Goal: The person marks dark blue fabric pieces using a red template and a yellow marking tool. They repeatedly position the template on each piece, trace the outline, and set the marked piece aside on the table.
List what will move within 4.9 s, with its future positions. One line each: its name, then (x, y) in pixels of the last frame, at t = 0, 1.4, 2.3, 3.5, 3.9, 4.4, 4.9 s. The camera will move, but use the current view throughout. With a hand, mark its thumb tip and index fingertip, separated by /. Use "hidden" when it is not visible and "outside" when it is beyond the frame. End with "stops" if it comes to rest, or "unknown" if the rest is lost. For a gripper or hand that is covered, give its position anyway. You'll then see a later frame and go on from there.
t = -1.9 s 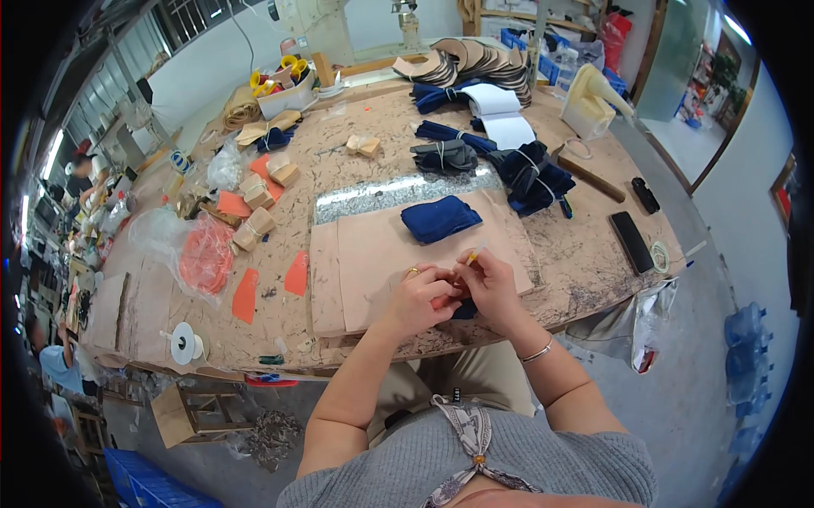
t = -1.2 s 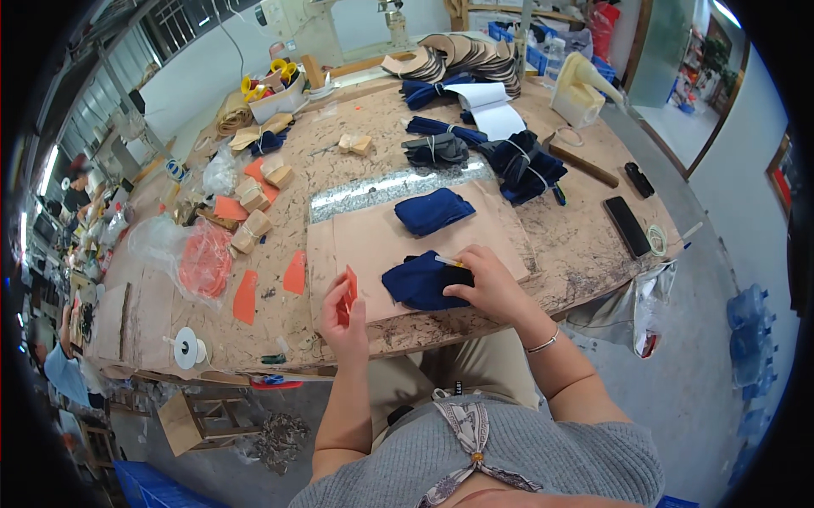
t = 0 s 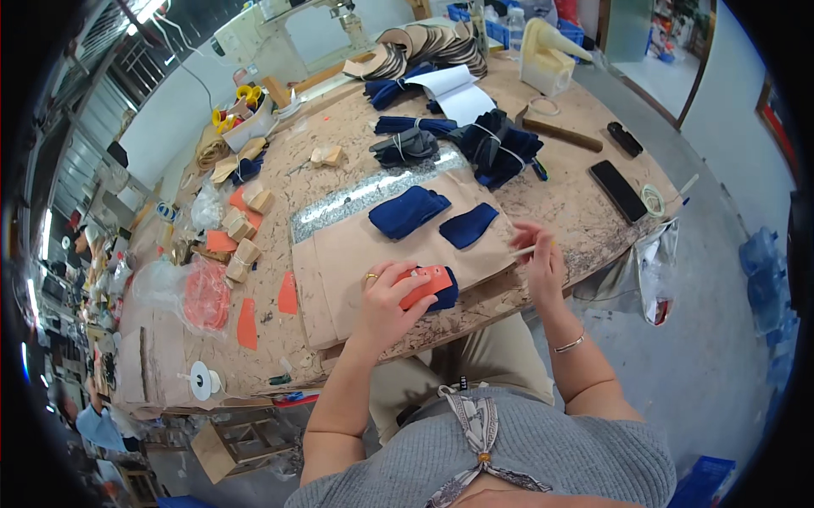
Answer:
red template: (421, 284) (434, 285) (426, 285) (435, 290) (420, 266) (408, 283) (409, 284)
yellow marking pen: (527, 250) (470, 241) (444, 248) (520, 202) (518, 193) (447, 306) (490, 266)
dark blue fabric piece: (440, 290) (440, 290) (440, 290) (474, 215) stops
left hand: (430, 301)/(426, 279) (437, 302)/(439, 285) (436, 300)/(434, 289) (442, 304)/(432, 281) (422, 282)/(421, 253) (414, 297)/(415, 271) (414, 296)/(415, 276)
right hand: (542, 228)/(514, 228) (454, 261)/(456, 256) (437, 265)/(440, 261) (503, 203)/(499, 197) (502, 205)/(506, 190) (444, 301)/(444, 288) (458, 264)/(464, 264)

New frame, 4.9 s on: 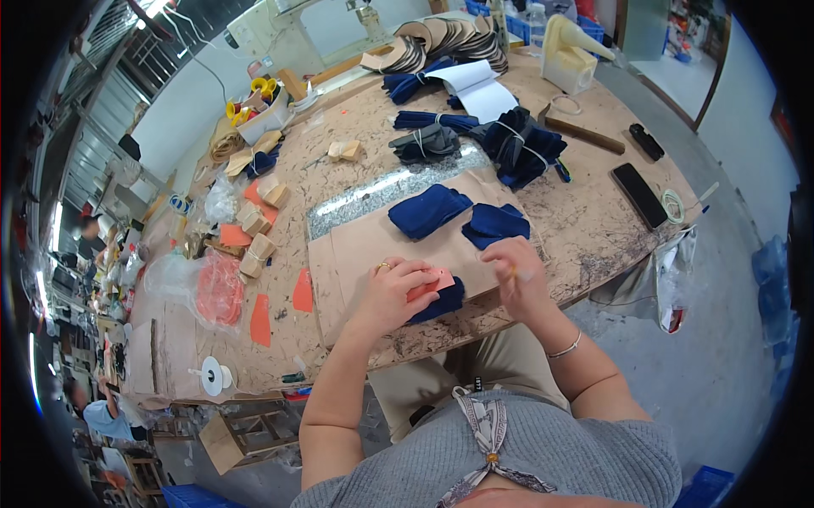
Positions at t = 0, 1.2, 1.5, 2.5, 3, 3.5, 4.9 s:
red template: (427, 284) (427, 284) (426, 285) (415, 299) (435, 288) (439, 287) (443, 287)
yellow marking pen: (511, 269) (440, 246) (437, 248) (478, 208) (500, 266) (492, 261) (473, 249)
dark blue fabric piece: (440, 300) (440, 300) (440, 300) (455, 226) (482, 220) stops
left hand: (433, 297)/(434, 277) (432, 296)/(428, 286) (432, 297)/(427, 286) (425, 313)/(416, 295) (439, 303)/(441, 282) (441, 304)/(444, 282) (440, 303)/(440, 290)
right hand: (480, 266)/(485, 267) (433, 263)/(436, 257) (431, 266)/(434, 259) (478, 214)/(479, 205) (495, 267)/(497, 264) (477, 265)/(476, 260) (452, 260)/(453, 257)

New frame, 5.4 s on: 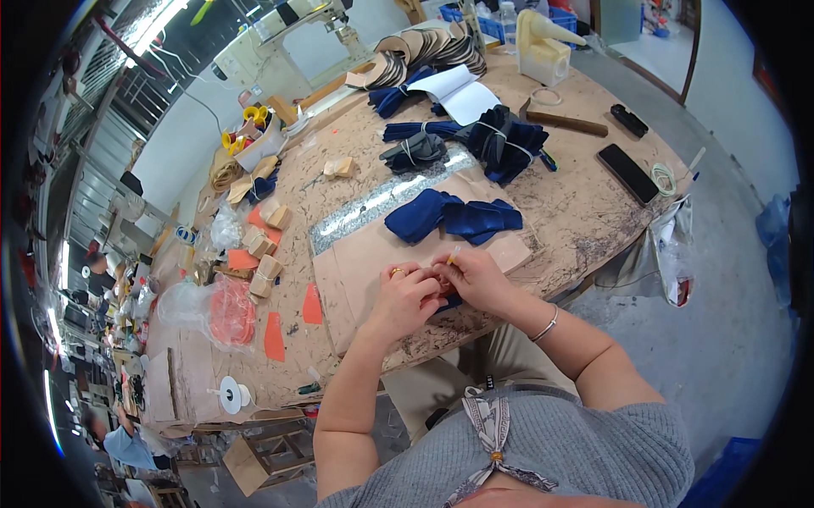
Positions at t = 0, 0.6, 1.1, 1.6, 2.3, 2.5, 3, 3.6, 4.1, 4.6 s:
red template: (440, 288) (391, 303) (405, 294) (421, 286) (425, 277) (424, 277) (425, 279) (435, 277) (385, 269) (438, 278)
yellow marking pen: (450, 259) (438, 267) (447, 274) (506, 186) (495, 223) (457, 232) (439, 239) (443, 245) (439, 256) (515, 194)
dark blue fabric piece: (449, 301) (426, 290) (435, 295) (478, 213) (479, 213) (479, 213) (479, 213) (479, 213) (479, 213) hidden
dark blue fabric piece: hidden hidden hidden (440, 281) (440, 281) (440, 281) (440, 281) (440, 281) (426, 282) (474, 214)
left hand: (440, 302)/(434, 294) (407, 311)/(394, 294) (421, 309)/(411, 295) (433, 302)/(428, 285) (430, 291)/(426, 275) (432, 290)/(427, 276) (431, 291)/(428, 278) (440, 289)/(434, 284) (402, 276)/(390, 263) (446, 293)/(441, 276)
right hand: (438, 266)/(440, 263) (443, 288)/(441, 266) (443, 296)/(449, 276) (494, 210)/(501, 198) (473, 237)/(472, 239) (442, 246)/(445, 243) (427, 256)/(431, 250) (432, 255)/(428, 250) (443, 272)/(438, 254) (500, 196)/(499, 196)

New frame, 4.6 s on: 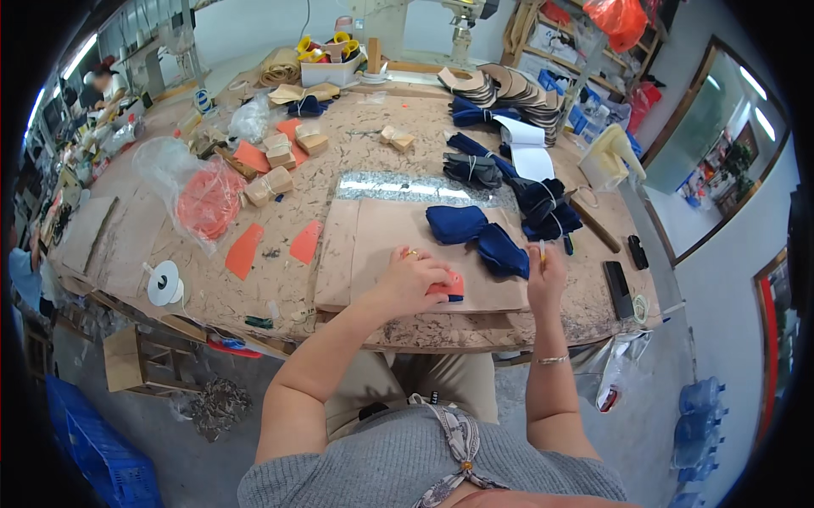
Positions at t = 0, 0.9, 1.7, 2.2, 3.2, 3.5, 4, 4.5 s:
yellow marking pen: (542, 254) (512, 279) (473, 268) (464, 274) (534, 236) (526, 269) (494, 273) (463, 275)
dark blue fabric piece: (454, 297) (454, 297) (454, 297) (471, 279) (503, 245) stops
left hand: (441, 301)/(446, 285) (434, 304)/(439, 289) (433, 301)/(442, 289) (432, 303)/(435, 295) (432, 302)/(439, 288) (428, 307)/(435, 294) stops
right hand: (531, 249)/(527, 248) (501, 270)/(495, 270) (458, 269)/(458, 263) (447, 271)/(446, 266) (520, 241)/(525, 237) (532, 262)/(525, 262) (472, 274)/(474, 271) (456, 279)/(458, 276)

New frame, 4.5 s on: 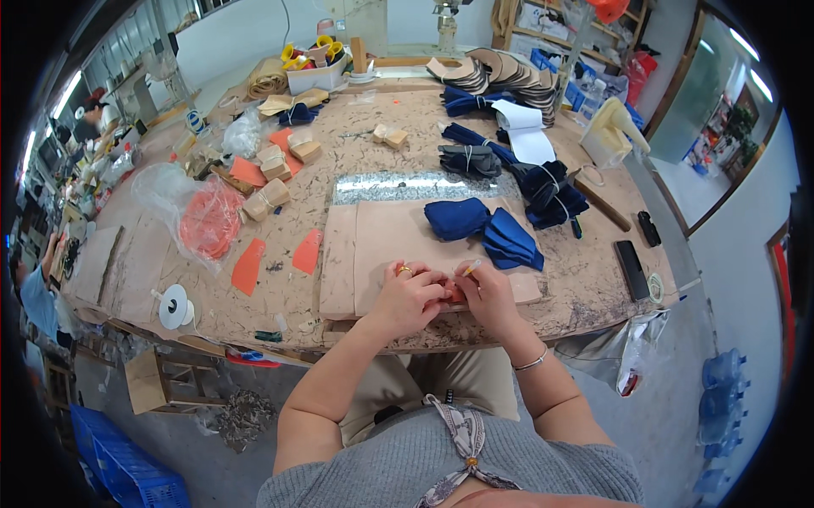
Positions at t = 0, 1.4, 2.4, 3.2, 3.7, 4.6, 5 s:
red template: (444, 292) (424, 282) (441, 294) (446, 292) (446, 296) (368, 263) (384, 268)
yellow marking pen: (468, 271) (533, 233) (473, 309) (478, 259) (476, 263) (430, 282) (446, 280)
dark blue fabric piece: hidden (487, 233) (513, 242) stops
dark blue fabric piece: hidden (455, 282) (455, 282) hidden hidden (426, 291) (435, 297)
left hand: (437, 305)/(443, 296) (425, 291)/(422, 270) (443, 310)/(445, 293) (443, 308)/(446, 295) (446, 308)/(447, 296) (384, 272)/(380, 256) (393, 278)/(383, 262)
right hand: (461, 276)/(463, 272) (503, 240)/(505, 237) (473, 301)/(472, 293) (461, 273)/(465, 269) (456, 278)/(458, 274) (435, 298)/(435, 278) (450, 293)/(453, 279)

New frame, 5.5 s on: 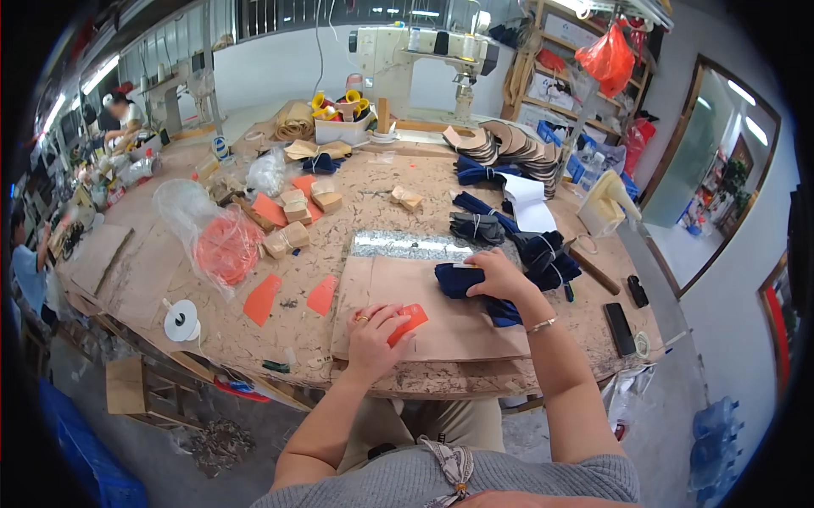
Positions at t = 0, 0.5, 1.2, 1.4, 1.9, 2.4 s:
red template: (406, 324) (404, 321) (378, 313) (370, 314) (429, 349) (430, 353)
yellow marking pen: (466, 265) (472, 257) (442, 315) (444, 314) (467, 375) (459, 376)
dark blue fabric piece: (459, 278) (461, 253) (422, 310) (434, 307) (453, 343) (453, 343)
dark blue fabric piece: (462, 264) (460, 251) (418, 299) (424, 291) (434, 302) (434, 302)
left hand: (411, 334)/(405, 319) (407, 331)/(401, 315) (386, 319)/(375, 304) (381, 320)/(369, 304) (433, 362)/(433, 348) (432, 369)/(435, 355)
right hand: (470, 295)/(470, 265) (469, 269)/(467, 254) (444, 312)/(435, 302) (446, 306)/(441, 293) (455, 369)/(463, 354) (454, 366)/(459, 355)

